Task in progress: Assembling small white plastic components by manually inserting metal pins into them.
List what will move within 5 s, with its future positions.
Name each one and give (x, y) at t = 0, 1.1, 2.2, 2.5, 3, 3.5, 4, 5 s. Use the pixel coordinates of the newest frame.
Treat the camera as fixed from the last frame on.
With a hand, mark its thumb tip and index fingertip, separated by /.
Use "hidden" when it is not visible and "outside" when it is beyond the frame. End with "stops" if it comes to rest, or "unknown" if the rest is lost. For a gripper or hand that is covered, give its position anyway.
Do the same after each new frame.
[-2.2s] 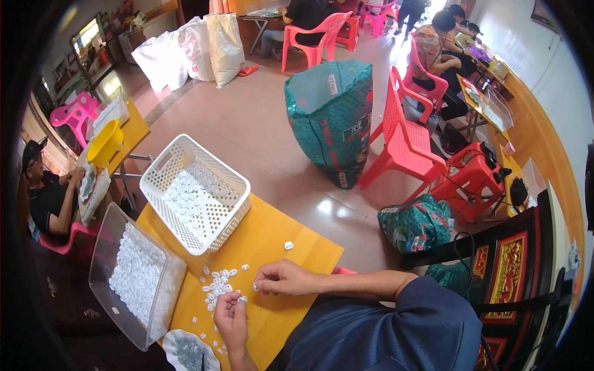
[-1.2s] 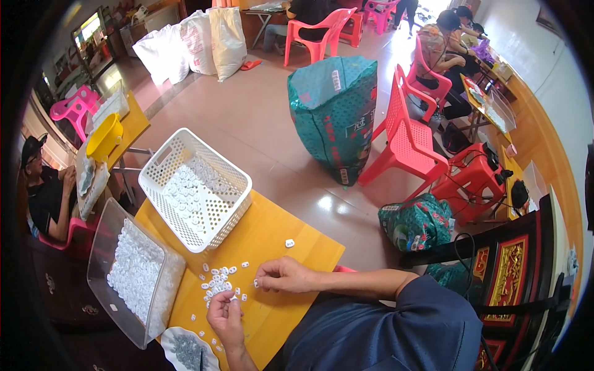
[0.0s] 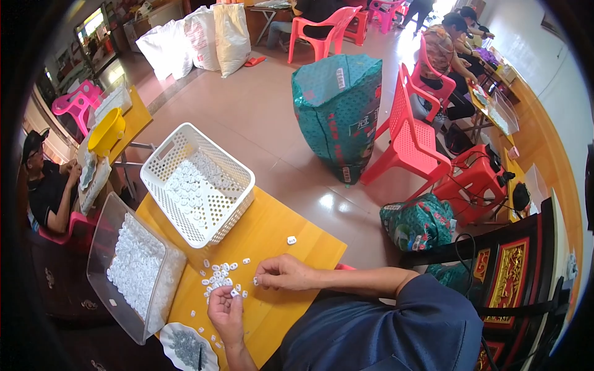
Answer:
white oval two-hole plastic shell: (234, 292) (209, 318) (211, 314) (214, 314) stops
small white plastic insert with metal pin: (255, 280) hidden (228, 309) (229, 309) (228, 312) (227, 310) (227, 311) hidden
left hand: (238, 297)/(230, 289) (221, 317)/(219, 312) (223, 315)/(218, 306) (225, 315)/(220, 306) stops

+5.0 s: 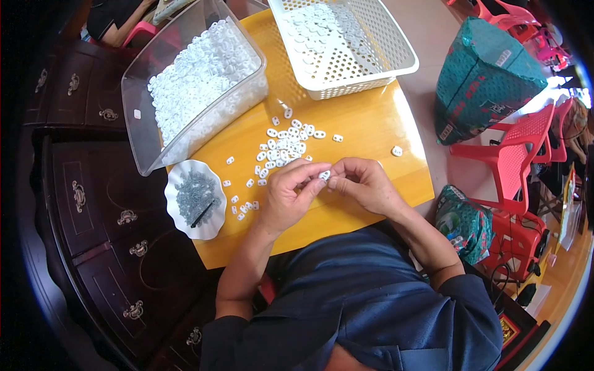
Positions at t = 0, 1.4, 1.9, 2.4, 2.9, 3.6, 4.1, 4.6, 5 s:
white oval two-hole plastic shell: (324, 175) hidden hidden (363, 186) stops
small white plastic insert with metal pin: hidden hidden (432, 153) (443, 154) (428, 158) (385, 158) (387, 156) (367, 166) (362, 166)
left hand: (321, 182)/(328, 167) (313, 182)/(316, 169) (438, 168)/(441, 166) (435, 168)/(434, 168) (404, 176)/(401, 177) (348, 165)/(348, 154) (350, 153)/(350, 148) (347, 170)/(349, 155) (350, 170)/(352, 155)
right hand: (331, 181)/(329, 180) (333, 184)/(330, 184) (438, 168)/(430, 166) (448, 171)/(446, 163) (429, 179)/(429, 171) (391, 158)/(387, 155) (391, 154)/(387, 153) (372, 164)/(369, 162) (367, 165)/(364, 163)

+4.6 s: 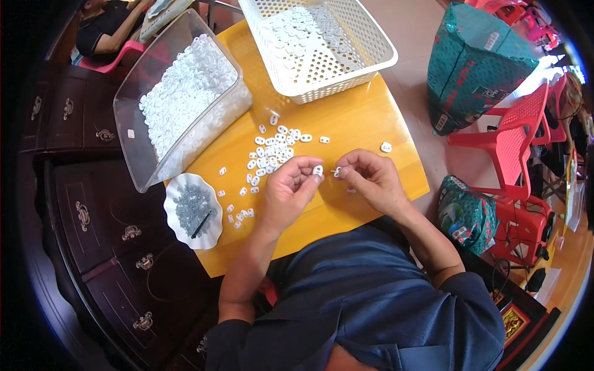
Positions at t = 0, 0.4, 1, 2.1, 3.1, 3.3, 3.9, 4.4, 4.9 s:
white oval two-hole plastic shell: (317, 171) (322, 171) (328, 172) (332, 169) (333, 175) (334, 174) (364, 159) stops
left hand: (317, 178)/(319, 163) (321, 178)/(321, 163) (324, 179)/(327, 162) (338, 181)/(334, 150) (337, 173)/(338, 158) (328, 178)/(325, 160) (297, 196)/(294, 194) (298, 203)/(294, 203) (282, 208)/(284, 204)
right hand: (342, 170)/(339, 168) (338, 172)/(336, 170) (339, 172)/(335, 170) (336, 166)/(332, 169) (343, 162)/(334, 170) (340, 165)/(334, 173) (349, 158)/(354, 155) (290, 366)/outside (267, 276)/(266, 278)

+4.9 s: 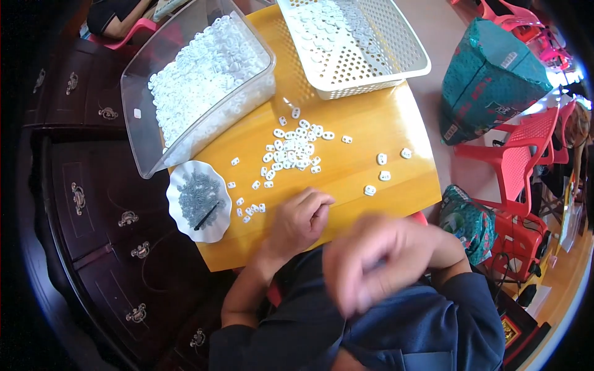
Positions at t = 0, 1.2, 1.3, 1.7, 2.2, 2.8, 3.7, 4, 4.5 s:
small white plastic insert: hidden hidden hidden (344, 341) (355, 356) (354, 351) (355, 348) stops
tiny metal pin: hidden hidden hidden (331, 341) (355, 365) (352, 357) (353, 353) stops
left hand: (325, 208)/(329, 204) (324, 290)/(326, 289) (322, 299)/(324, 299) (330, 339)/(325, 339) (353, 364)/(350, 366) (351, 356)/(346, 357) (351, 353)/(345, 353) unknown
right hand: (358, 292)/(349, 295) (358, 219)/(360, 214) (359, 241)/(361, 235) (348, 342)/(341, 337) (355, 356)/(352, 353) (357, 352)/(353, 349) (358, 348)/(355, 347) stops

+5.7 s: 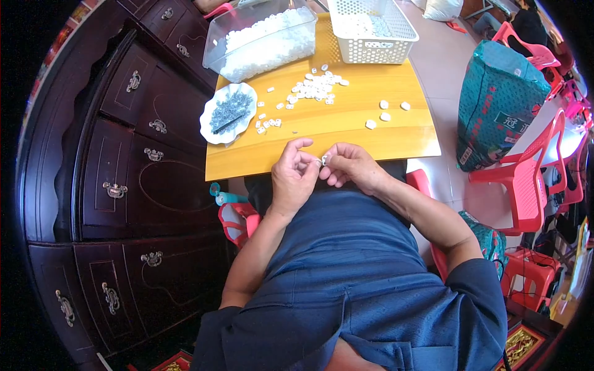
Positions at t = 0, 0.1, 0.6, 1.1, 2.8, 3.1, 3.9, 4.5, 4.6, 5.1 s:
small white plastic insert: (324, 160) (324, 160) (323, 159) (323, 159) (381, 122) (361, 123) (345, 133) (346, 132) (346, 132) (343, 139)
white oval two-hole plastic shell: hidden hidden hidden hidden (339, 89) (333, 118) (315, 123) (321, 124) (324, 126) (331, 131)
left hand: (316, 161)/(310, 143) (317, 161)/(311, 143) (316, 160)/(310, 142) (317, 159)/(312, 141) (338, 91)/(338, 92) (332, 117)/(333, 112) (313, 124)/(320, 120) (318, 124)/(322, 117) (321, 125)/(324, 117) (329, 132)/(329, 126)

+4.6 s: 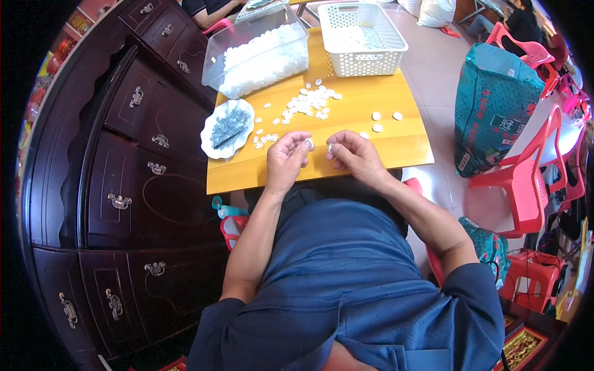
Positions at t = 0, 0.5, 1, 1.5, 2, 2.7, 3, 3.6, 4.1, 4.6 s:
white oval two-hole plastic shell: (309, 143) (316, 148) (320, 150) (324, 153) (324, 153) (324, 157) (326, 154) (326, 151) stops
left hand: (306, 142)/(309, 135) (313, 149)/(314, 143) (317, 153)/(318, 147) (321, 153)/(323, 147) (328, 165)/(325, 143) (326, 162)/(327, 147) (330, 163)/(326, 146) (329, 158)/(327, 165) (327, 159)/(325, 164) (328, 157)/(326, 159)
right hand: (333, 146)/(328, 144) (329, 153)/(326, 150) (330, 153)/(327, 152) (328, 155)/(326, 154) (329, 152)/(326, 156) (331, 150)/(329, 157) stops

